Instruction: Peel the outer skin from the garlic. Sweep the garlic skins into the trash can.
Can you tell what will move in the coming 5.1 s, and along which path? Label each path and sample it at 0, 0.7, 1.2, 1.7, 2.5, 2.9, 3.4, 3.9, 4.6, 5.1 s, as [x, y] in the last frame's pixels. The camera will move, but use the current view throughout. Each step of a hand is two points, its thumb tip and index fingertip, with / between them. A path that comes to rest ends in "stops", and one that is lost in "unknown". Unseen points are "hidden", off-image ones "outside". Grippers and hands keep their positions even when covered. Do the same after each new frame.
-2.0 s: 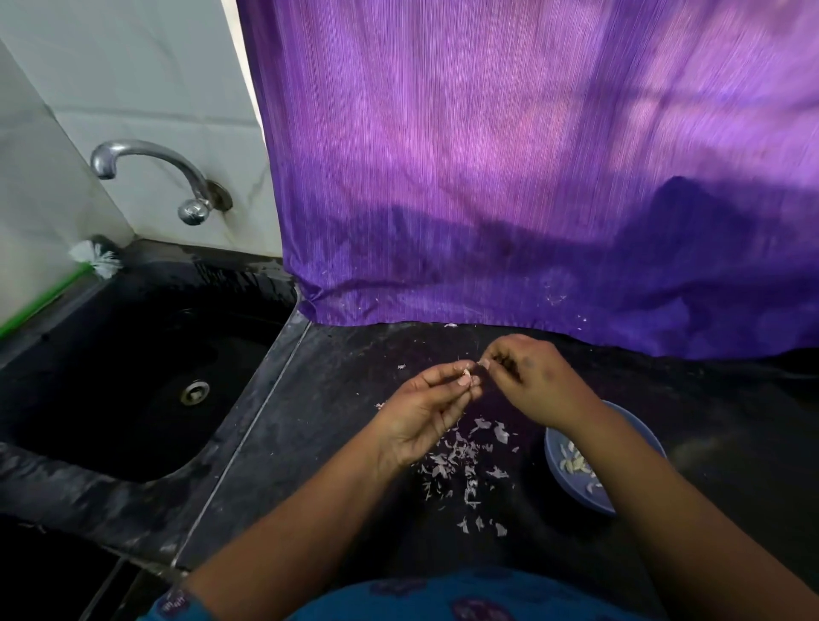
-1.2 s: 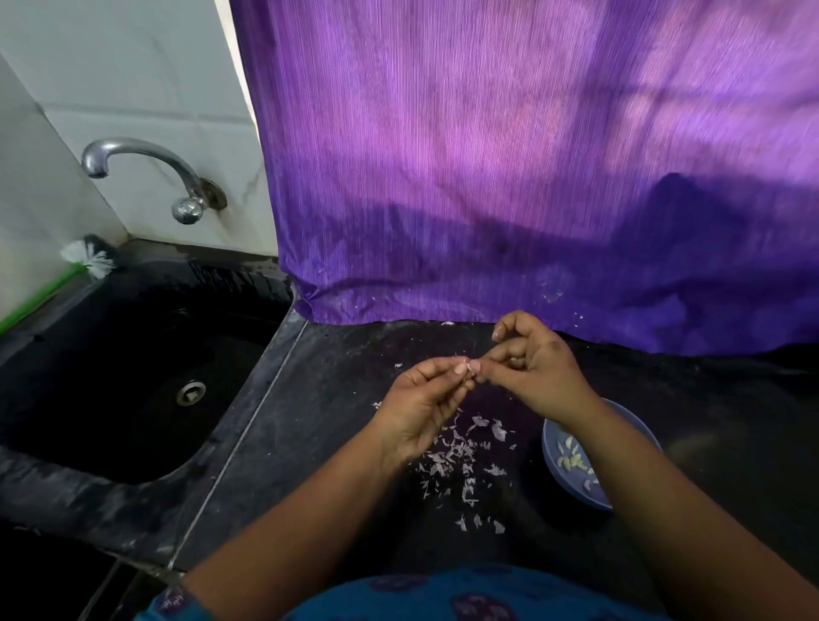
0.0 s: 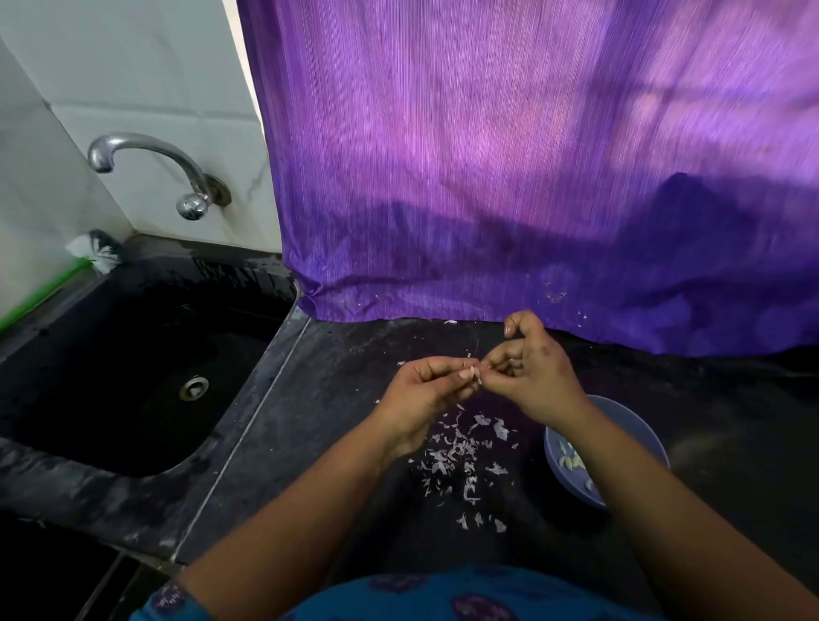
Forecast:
garlic clove: [476, 374] [466, 364] [471, 366] [475, 370] [450, 380] [452, 424] [518, 434] hidden hidden hidden
pile of garlic skins: [461, 458] [461, 458] [461, 458] [461, 458] [461, 458] [461, 458] [461, 458] [461, 458] [424, 428] [438, 443]
left hand: [471, 377]/[480, 367] [459, 367]/[464, 362] [467, 367]/[469, 364] [464, 369]/[472, 364] [446, 384]/[449, 385] [455, 428]/[452, 429] [465, 433]/[467, 442] [439, 445]/[433, 445] [412, 447]/[413, 450] [387, 420]/[389, 394]
right hand: [474, 371]/[500, 340] [490, 362]/[500, 337] [475, 371]/[474, 370] [480, 369]/[475, 373] [483, 394]/[476, 387] [453, 425]/[455, 424] [517, 435]/[521, 441] [543, 446]/[536, 432] [432, 459]/[429, 428] [441, 440]/[460, 408]

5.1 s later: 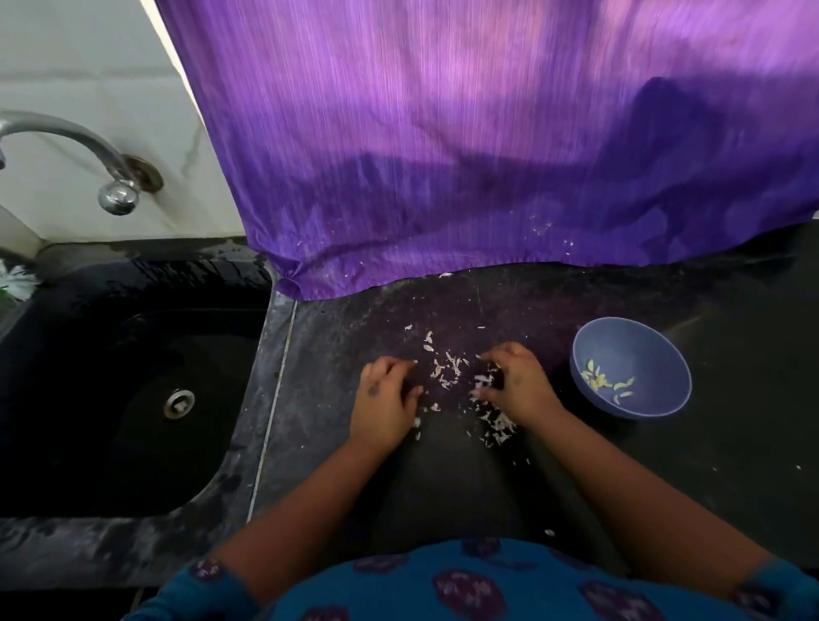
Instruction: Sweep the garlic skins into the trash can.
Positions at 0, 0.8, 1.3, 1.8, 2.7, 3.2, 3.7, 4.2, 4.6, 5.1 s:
left hand: [416, 387]/[410, 361] [443, 352]/[418, 313] [420, 309]/[402, 280] [407, 320]/[398, 297] [420, 459]/[365, 418] [481, 361]/[446, 323] [440, 345]/[437, 346] [456, 317]/[434, 300] [454, 359]/[439, 328] [460, 374]/[439, 344]
right hand: [473, 394]/[481, 358] [473, 337]/[474, 318] [450, 291]/[469, 269] [438, 324]/[425, 304] [494, 512]/[541, 456] [484, 377]/[520, 337] [493, 354]/[486, 341] [471, 318]/[498, 295] [454, 373]/[440, 353] [452, 424]/[472, 349]

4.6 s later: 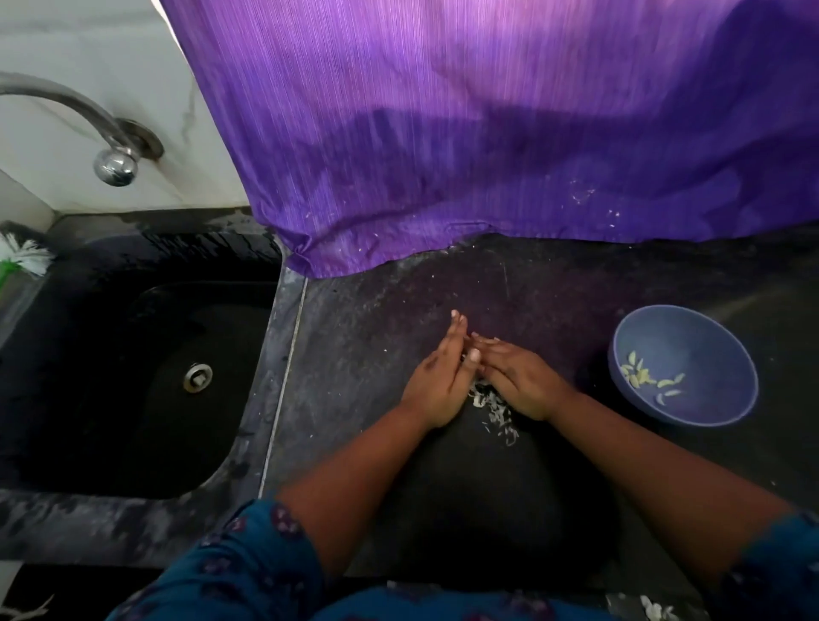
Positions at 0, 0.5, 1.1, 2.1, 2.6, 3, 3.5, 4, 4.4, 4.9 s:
pile of garlic skins: [488, 401] [490, 391] [460, 382] [491, 516] [509, 592] [516, 580] [510, 585] [495, 593] [491, 589] [481, 585]
left hand: [475, 351]/[460, 314] [482, 370]/[460, 333] [423, 453]/[451, 471] [523, 565]/[560, 572] [520, 570]/[552, 579] [532, 595]/[571, 604] [554, 615]/[569, 610] [536, 597]/[554, 597] [509, 589]/[548, 609] [500, 580]/[532, 599]
right hand: [475, 366]/[460, 341] [471, 426]/[497, 339] [447, 435]/[437, 362] [517, 601]/[505, 584] outside/[496, 610] [536, 462]/[518, 429] [475, 495]/[471, 422] outside/[517, 610] [462, 385]/[478, 325] [471, 602]/[444, 516]

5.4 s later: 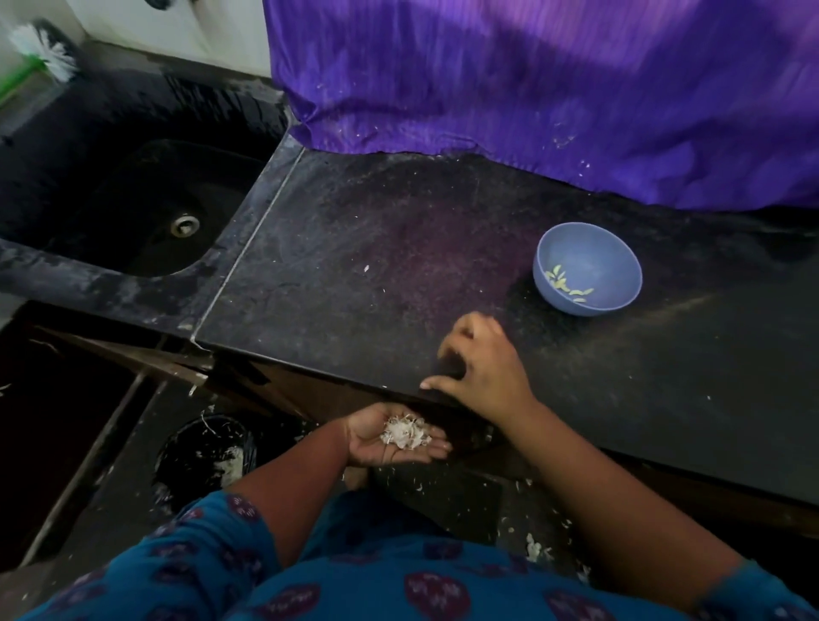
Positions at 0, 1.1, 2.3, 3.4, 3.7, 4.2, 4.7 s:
pile of garlic skins: hidden [360, 425] [337, 407] [406, 427] [424, 430] [413, 429] [402, 428]
right hand: [425, 378]/[441, 350] [363, 432]/[344, 378] [317, 407]/[307, 353] [424, 378]/[420, 367] [455, 299]/[484, 260] [415, 451]/[382, 401] [422, 352]/[432, 355]

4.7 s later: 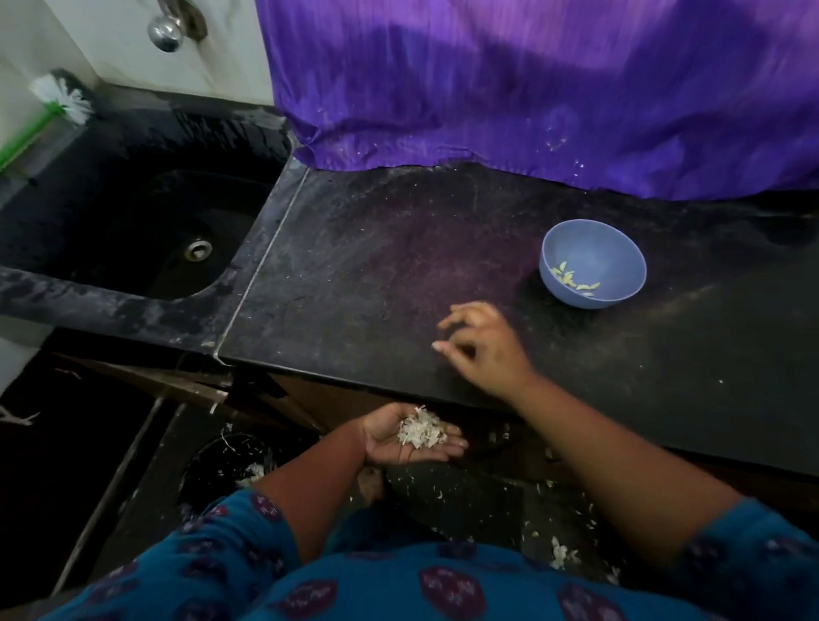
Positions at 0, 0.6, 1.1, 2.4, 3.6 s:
pile of garlic skins: [421, 429] [343, 428] [322, 405] [283, 403] [136, 509]
left hand: [443, 429]/[462, 442] [363, 390]/[388, 407] [339, 389]/[364, 406] [298, 384]/[324, 396] [48, 507]/[97, 472]
right hand: [435, 353]/[445, 356] [337, 434]/[317, 395] [348, 243]/[379, 206] [256, 333]/[261, 284] [80, 481]/[79, 486]

